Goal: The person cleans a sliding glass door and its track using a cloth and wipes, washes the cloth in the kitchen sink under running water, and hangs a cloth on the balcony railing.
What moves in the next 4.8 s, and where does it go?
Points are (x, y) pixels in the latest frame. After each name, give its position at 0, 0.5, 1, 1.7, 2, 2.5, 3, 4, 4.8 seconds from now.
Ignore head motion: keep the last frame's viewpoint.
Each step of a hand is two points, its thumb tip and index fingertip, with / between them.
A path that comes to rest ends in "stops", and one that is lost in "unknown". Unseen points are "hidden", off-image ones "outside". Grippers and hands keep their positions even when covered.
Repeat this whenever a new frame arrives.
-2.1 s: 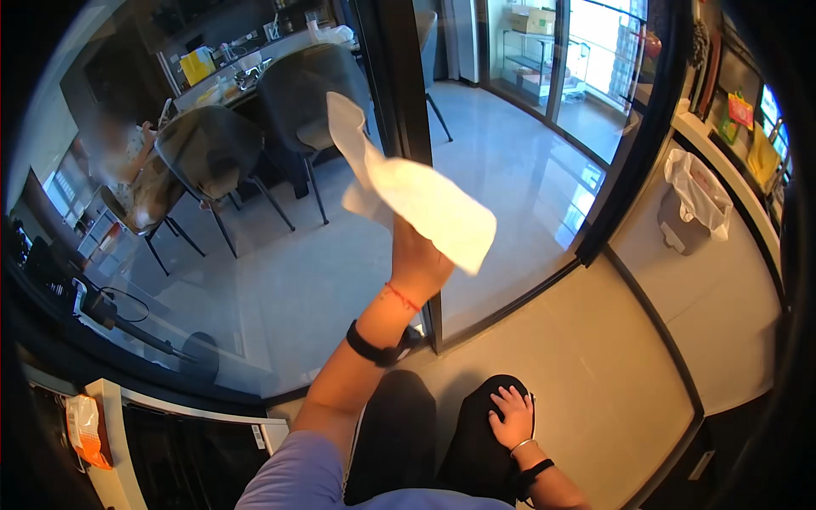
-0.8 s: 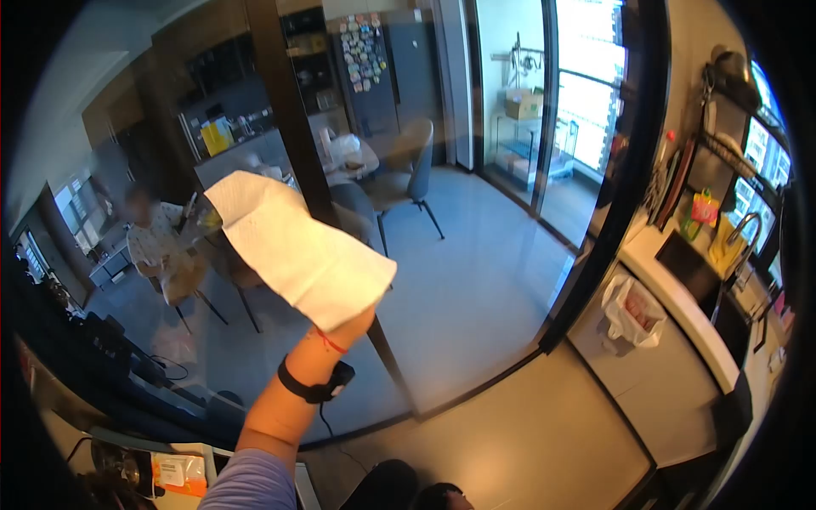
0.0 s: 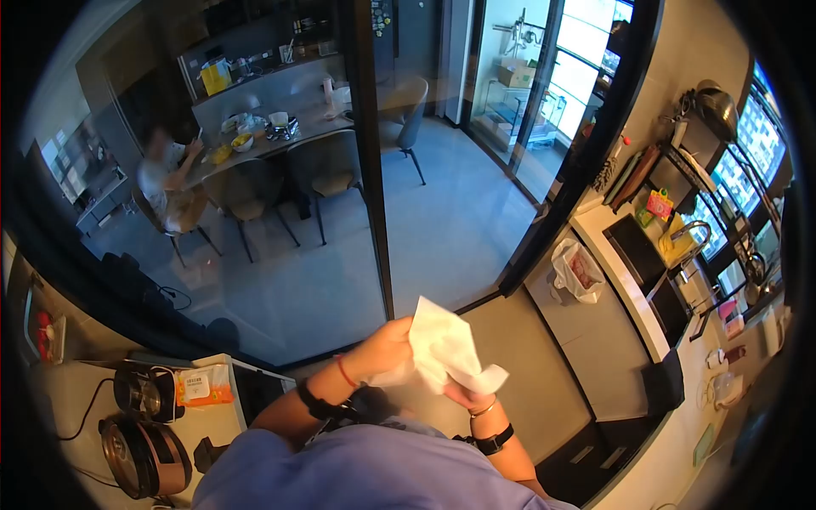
white wipe: (444, 349) (398, 346) (466, 47) (447, 39) (460, 24) (483, 98) (479, 123) (445, 102) (436, 233)
left hand: (429, 342)/(442, 329) (391, 339)/(394, 338) (325, 245)/(336, 243) (370, 223)/(364, 211) (379, 214)/(366, 207) (380, 212)/(367, 202) (380, 213)/(369, 199) (374, 217)/(362, 198) (374, 213)/(363, 209)
right hand: (452, 357)/(438, 335) (414, 345)/(404, 339) (474, 44)/(477, 27) (429, 69)/(421, 55) (440, 58)/(433, 41) (474, 100)/(466, 85) (454, 144)/(448, 128) (480, 76)/(469, 71) (438, 239)/(428, 232)

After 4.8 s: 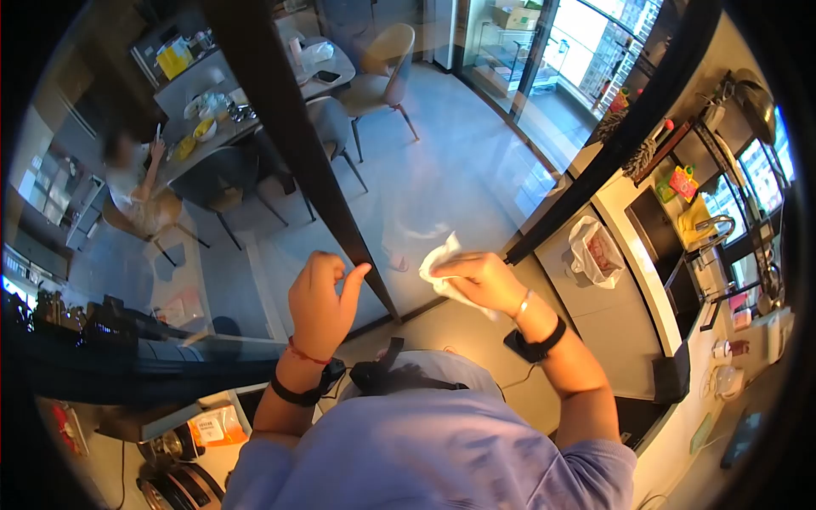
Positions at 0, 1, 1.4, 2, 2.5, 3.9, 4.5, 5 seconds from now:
white wipe: (449, 274) (548, 233) (408, 165) (454, 148) (400, 168) (621, 64) (635, 94) (626, 86)
left hand: (362, 274)/(346, 270) (361, 292)/(341, 276) (355, 233)/(310, 236) (349, 243)/(311, 239) (335, 253)/(299, 246) (283, 260)/(273, 262) (278, 262)/(263, 261) (280, 266)/(267, 262)
right hand: (452, 281)/(439, 273) (569, 202)/(578, 203) (422, 164)/(422, 154) (464, 149)/(465, 149) (393, 188)/(403, 191) (619, 59)/(624, 55) (638, 81)/(647, 81) (633, 75)/(639, 71)

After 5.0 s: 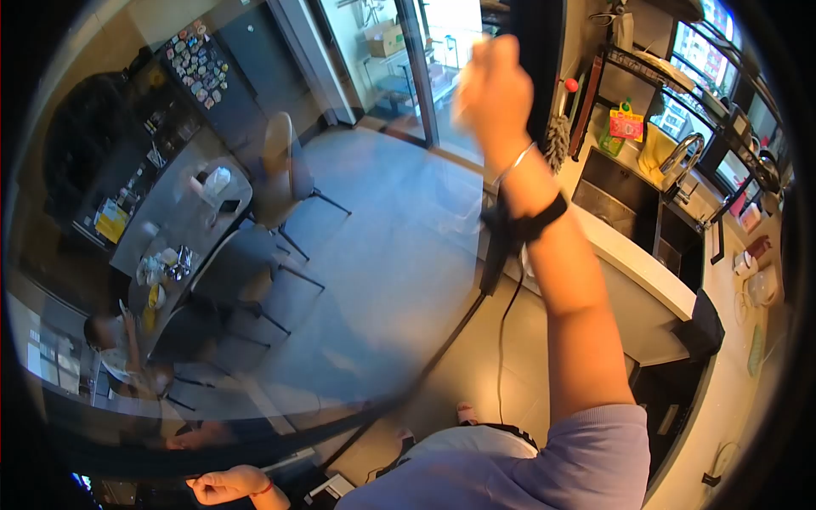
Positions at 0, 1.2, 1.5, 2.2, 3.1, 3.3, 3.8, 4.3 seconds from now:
white wipe: (464, 96) (443, 182) (273, 358) hidden (395, 382) (487, 396) (506, 404) (505, 376)
black-framed sliding glass door: (325, 229) (325, 229) (325, 229) (325, 229) (325, 229) (325, 229) (325, 229) (388, 198)
left hand: (202, 477)/(197, 473) (198, 481)/(195, 474) (207, 475)/(204, 469) (218, 459)/(218, 457) (233, 423)/(209, 444) (228, 436)/(176, 436) (219, 442)/(159, 432) (220, 448)/(159, 449)
right hand: (467, 70)/(471, 58) (452, 162)/(453, 162) (285, 352)/(293, 356) unknown

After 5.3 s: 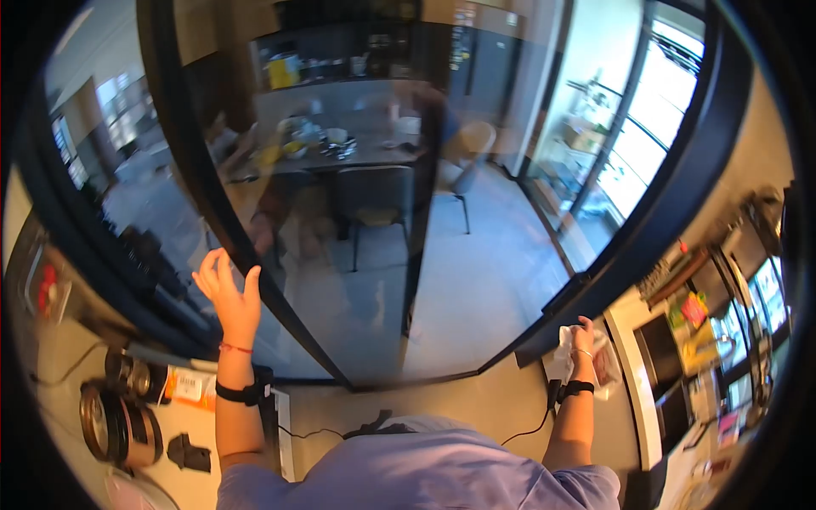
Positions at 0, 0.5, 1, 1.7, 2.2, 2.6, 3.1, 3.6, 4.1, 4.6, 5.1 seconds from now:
white wipe: (567, 342) (530, 315) (470, 323) (443, 331) (436, 331) (439, 333) (481, 439) hidden hidden hidden hidden
black-framed sliding glass door: (427, 210) (353, 219) (295, 231) (310, 206) (304, 209) (295, 222) (319, 233) stops
dark grey cloth: (189, 453) (189, 453) (189, 453) (189, 453) (189, 453) (189, 453) (184, 451) (198, 462) (468, 421) (307, 503) (347, 473)
left hand: (253, 269)/(226, 249) (167, 270)/(152, 263) (163, 315)/(141, 294) (214, 440)/(209, 422) (221, 462)/(217, 450) (222, 474)/(213, 465) (213, 459)/(203, 453) (227, 472)/(224, 471) (446, 421)/(448, 415) (298, 503)/(302, 501) (322, 495)/(323, 490)
right hand: (572, 329)/(576, 317) (527, 306)/(536, 294) (464, 312)/(475, 311) (435, 316)/(443, 303) (422, 315)/(425, 303) (420, 315)/(426, 301) (461, 443)/(474, 440) (500, 468)/(507, 468) unknown

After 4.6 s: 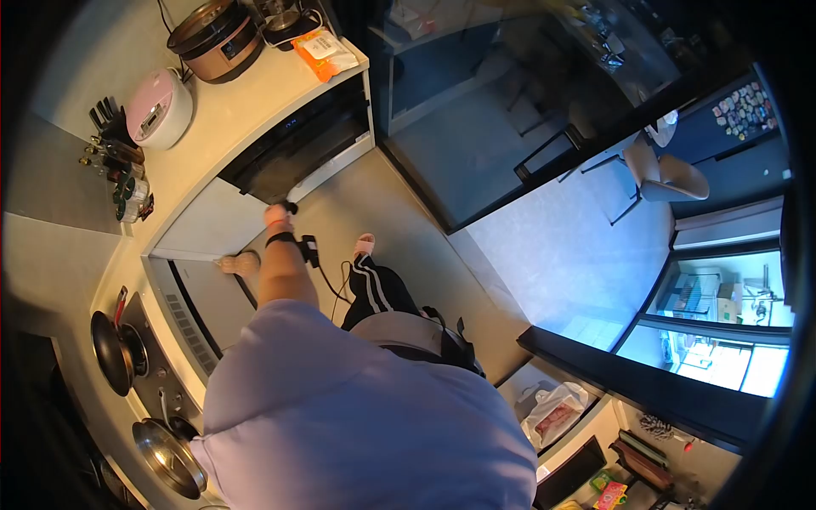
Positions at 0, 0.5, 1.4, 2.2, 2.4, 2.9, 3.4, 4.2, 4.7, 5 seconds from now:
white wipe: hidden hidden (518, 389) (470, 501) outside outside stops
dark grey cloth: (289, 208) (347, 223) (569, 298) (595, 365) (584, 421) (606, 495) outside outside (582, 506) (586, 503)
left hand: (282, 203)/(287, 204) (307, 217)/(311, 216) (560, 273)/(559, 271) (610, 349)/(607, 350) (601, 403)/(602, 402) (618, 477)/(617, 476) (592, 497)/(589, 499) (571, 504)/(566, 506) (596, 494)/(592, 496) (603, 491)/(600, 492)

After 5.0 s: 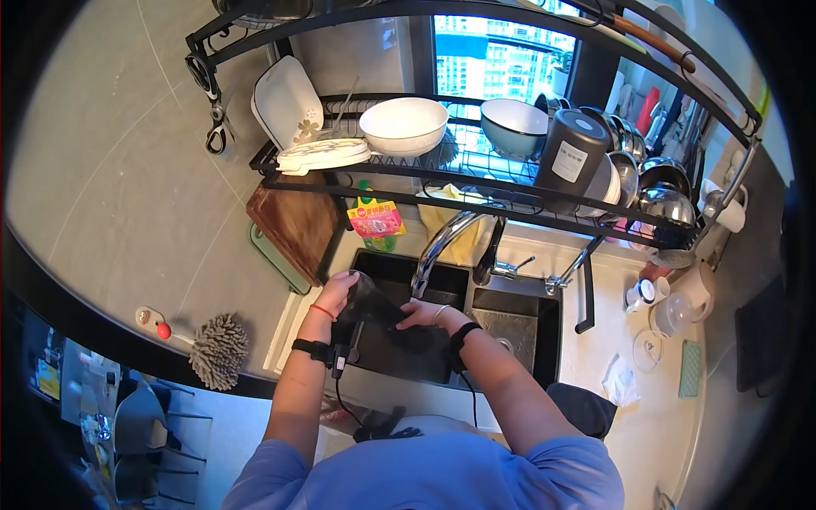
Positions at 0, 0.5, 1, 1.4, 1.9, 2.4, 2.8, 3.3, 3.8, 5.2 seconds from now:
dark grey cloth: (379, 310) (405, 307) (416, 320) (395, 308) (409, 315) (410, 316) (414, 319) (422, 335) (412, 329) (394, 335)
left hand: (358, 275)/(363, 278) (375, 280)/(383, 281) (411, 308)/(420, 308) (408, 300)/(412, 308) (405, 308)/(412, 304) (396, 305)/(409, 304) (406, 305)/(413, 304) (417, 323)/(425, 327) (402, 314)/(402, 318) (384, 324)/(391, 339)
right hand: (398, 329)/(393, 320) (437, 301)/(445, 305) (406, 297)/(410, 302) (396, 299)/(405, 302) (408, 314)/(411, 304) (530, 267)/(534, 269) (502, 276)/(512, 264) (417, 310)/(428, 311) (411, 312)/(418, 320) (395, 333)/(387, 315)

